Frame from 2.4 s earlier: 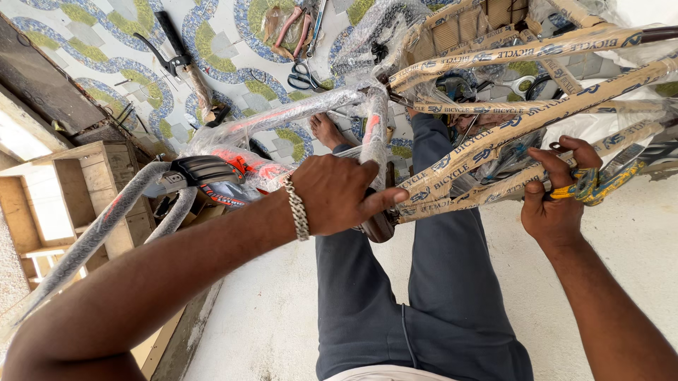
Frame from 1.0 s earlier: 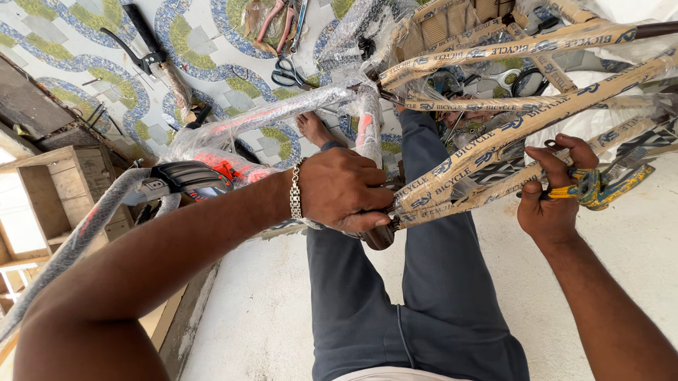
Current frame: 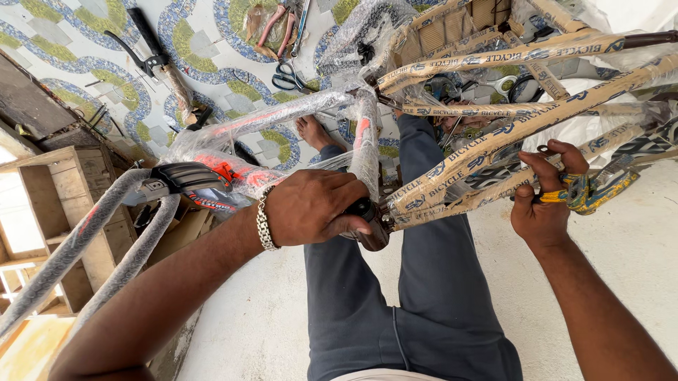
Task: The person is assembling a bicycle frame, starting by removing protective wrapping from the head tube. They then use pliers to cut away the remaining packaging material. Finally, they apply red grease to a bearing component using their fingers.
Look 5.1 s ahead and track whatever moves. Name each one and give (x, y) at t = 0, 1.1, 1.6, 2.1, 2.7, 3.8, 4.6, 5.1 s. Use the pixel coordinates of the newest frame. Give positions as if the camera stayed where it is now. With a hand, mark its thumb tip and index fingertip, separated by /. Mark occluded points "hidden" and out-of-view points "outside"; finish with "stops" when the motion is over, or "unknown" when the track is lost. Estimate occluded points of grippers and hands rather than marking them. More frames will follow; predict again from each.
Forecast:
yellow-handled pliers: (577, 194) (581, 192) (581, 195) (582, 192) (574, 184) (583, 140) (349, 143) hidden
black metal bearing cup: (360, 207) hidden (362, 207) (363, 214) (360, 194) hidden (251, 217) (259, 217)
left hand: (367, 234)/(362, 199) (362, 235)/(375, 203) (388, 218)/(355, 208) (357, 229)/(386, 205) (379, 227)/(353, 184) (387, 301)/(404, 275) (253, 214)/(246, 204) (250, 222)/(245, 205)
right hand: (522, 183)/(522, 152) (526, 184)/(527, 153) (524, 182)/(524, 154) (525, 182)/(526, 149) (519, 176)/(521, 146) (542, 158)/(553, 132) (364, 150)/(372, 146) (374, 131)/(382, 118)

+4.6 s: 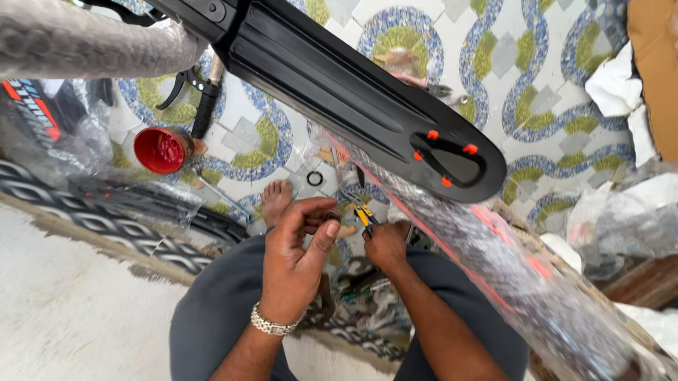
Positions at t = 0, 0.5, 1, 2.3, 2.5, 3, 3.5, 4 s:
yellow-handled pliers: (363, 215) hidden hidden (365, 201) stops
black metal bearing cup: (326, 220) (360, 239) (377, 249) hidden hidden hidden (176, 238) (172, 236)
red grease mug: (162, 149) (162, 149) (162, 149) (162, 149) (162, 149) (188, 168) (330, 172) hidden
left hand: (345, 222)/(339, 196) (355, 238)/(356, 202) (366, 249)/(374, 228) (266, 322)/(295, 274) (233, 319)/(274, 270) (268, 282)/(290, 255) (156, 242)/(171, 217) (151, 243)/(162, 218)
right hand: (366, 234)/(373, 236) (361, 219)/(373, 215) (410, 241)/(416, 220) (223, 235)/(212, 207) (204, 222)/(176, 202) (193, 176)/(200, 173) (323, 159)/(321, 152) (315, 200)/(317, 183)

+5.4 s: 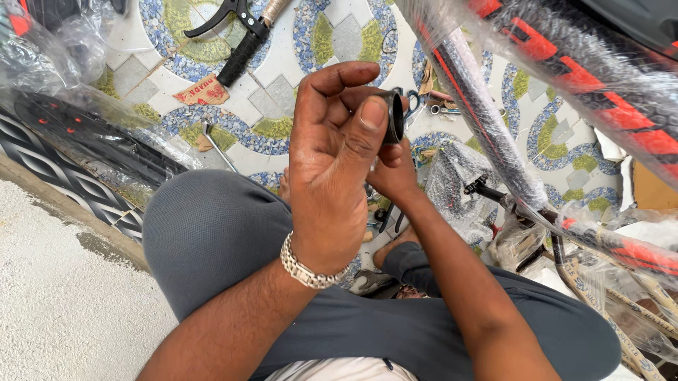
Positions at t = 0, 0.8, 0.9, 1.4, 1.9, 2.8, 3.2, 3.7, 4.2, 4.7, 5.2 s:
black metal bearing cup: (389, 116) (544, 227) (554, 238) (551, 250) (548, 245) (535, 227) (522, 217) (522, 222) (524, 256) (531, 252) (518, 233)
left hand: (370, 112)/(368, 85) (519, 238)/(559, 181) (526, 251)/(566, 191) (533, 269)/(569, 209) (533, 264)/(563, 206) (527, 251)/(551, 136) (515, 243)/(531, 110) (511, 249)/(533, 109) (515, 280)/(553, 141) (516, 283)/(571, 136) (495, 253)/(543, 207)
right hand: (354, 159)/(363, 139) outside/(650, 302) outside/(632, 296) outside/(550, 257) (524, 348)/(552, 244) (452, 322)/(565, 236) (437, 287)/(521, 216) (517, 330)/(543, 244) (507, 354)/(524, 250) (497, 343)/(517, 236) (511, 346)/(518, 231)

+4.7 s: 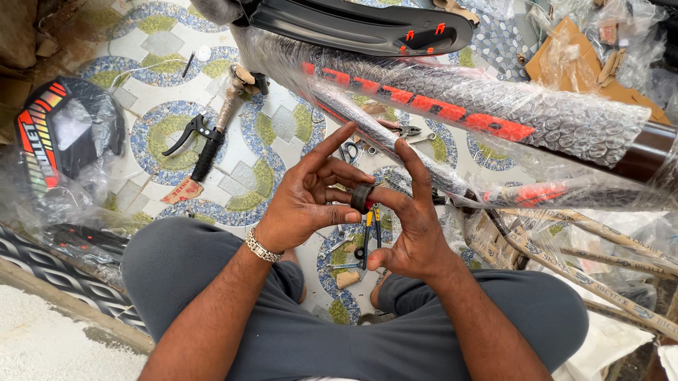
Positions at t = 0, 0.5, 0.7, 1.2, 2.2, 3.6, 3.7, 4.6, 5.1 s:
black metal bearing cup: (362, 197) (360, 192) (360, 188) (363, 189) (358, 182) (356, 195) (354, 195) (353, 189) (349, 181)
left hand: (359, 218)/(348, 126) (354, 210)/(364, 170) (357, 212)/(364, 169) (357, 207)/(368, 159) (353, 200)/(358, 163) (352, 213)/(362, 175) (353, 213)/(357, 179) (351, 205)/(344, 178) (353, 192)/(340, 168)
right hand: (370, 267)/(365, 195) (372, 262)/(365, 192) (373, 258)/(366, 191) (374, 258)/(365, 193) (481, 235)/(392, 181) (355, 266)/(361, 194) (353, 268)/(358, 195) (347, 265)/(359, 191) (438, 254)/(375, 192)

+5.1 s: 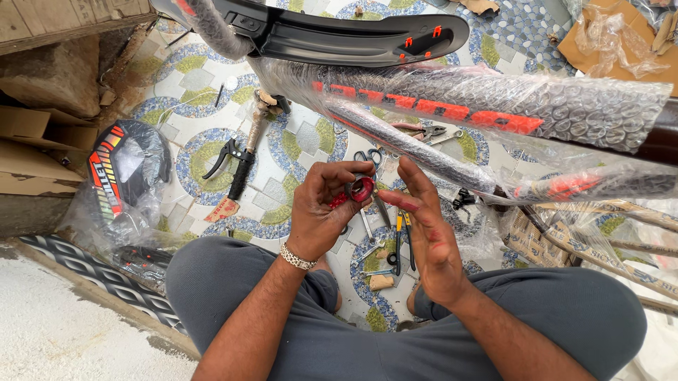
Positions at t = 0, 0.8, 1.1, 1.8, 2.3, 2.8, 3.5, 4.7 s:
yellow-handled pliers: (404, 228) (404, 228) (404, 228) (404, 228) (404, 228) (404, 228) (404, 228) (382, 247)
black metal bearing cup: (360, 190) (378, 198) (380, 201) (374, 189) (376, 192) (379, 200) (376, 199) (278, 244)
left hand: (366, 200)/(350, 178) (375, 214)/(370, 188) (377, 216)/(381, 185) (374, 207)/(365, 175) (373, 210)/(366, 179) (377, 219)/(362, 194) (373, 214)/(359, 189) (281, 252)/(271, 233)
right hand: (444, 251)/(384, 197) (498, 244)/(420, 159) (496, 245)/(428, 155) (357, 277)/(381, 187) (461, 234)/(391, 202) (447, 266)/(392, 207) (389, 278)/(383, 200) (380, 267)/(392, 244)

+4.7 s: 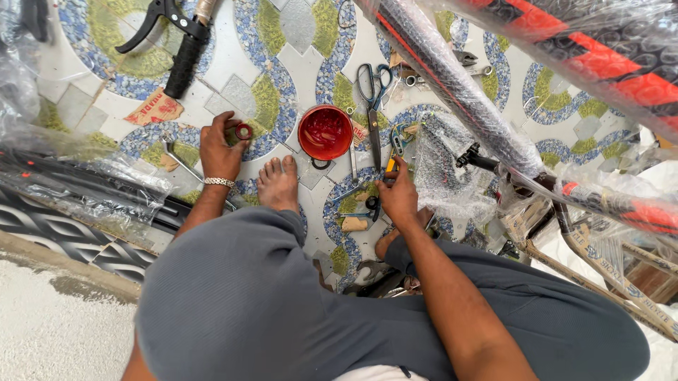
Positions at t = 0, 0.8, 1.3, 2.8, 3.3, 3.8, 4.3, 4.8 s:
yellow-handled pliers: (392, 166) (401, 154) stops
black metal bearing cup: (372, 203) (368, 198) (366, 195) (319, 156) (319, 156) (298, 147) hidden hidden
red grease mug: (324, 133) (324, 133) (324, 133) (339, 129) (343, 131) (349, 142) stops
left hand: (246, 145)/(232, 116) (311, 170)/(308, 157) (308, 171)/(306, 159) (324, 173)/(338, 118) (324, 171)/(337, 119) (305, 160)/(306, 128) unknown
right hand: (376, 182)/(396, 156) (369, 199)/(373, 177) (363, 202)/(370, 176) (327, 172)/(352, 140) (335, 173)/(336, 149) (376, 184)/(365, 151) unknown

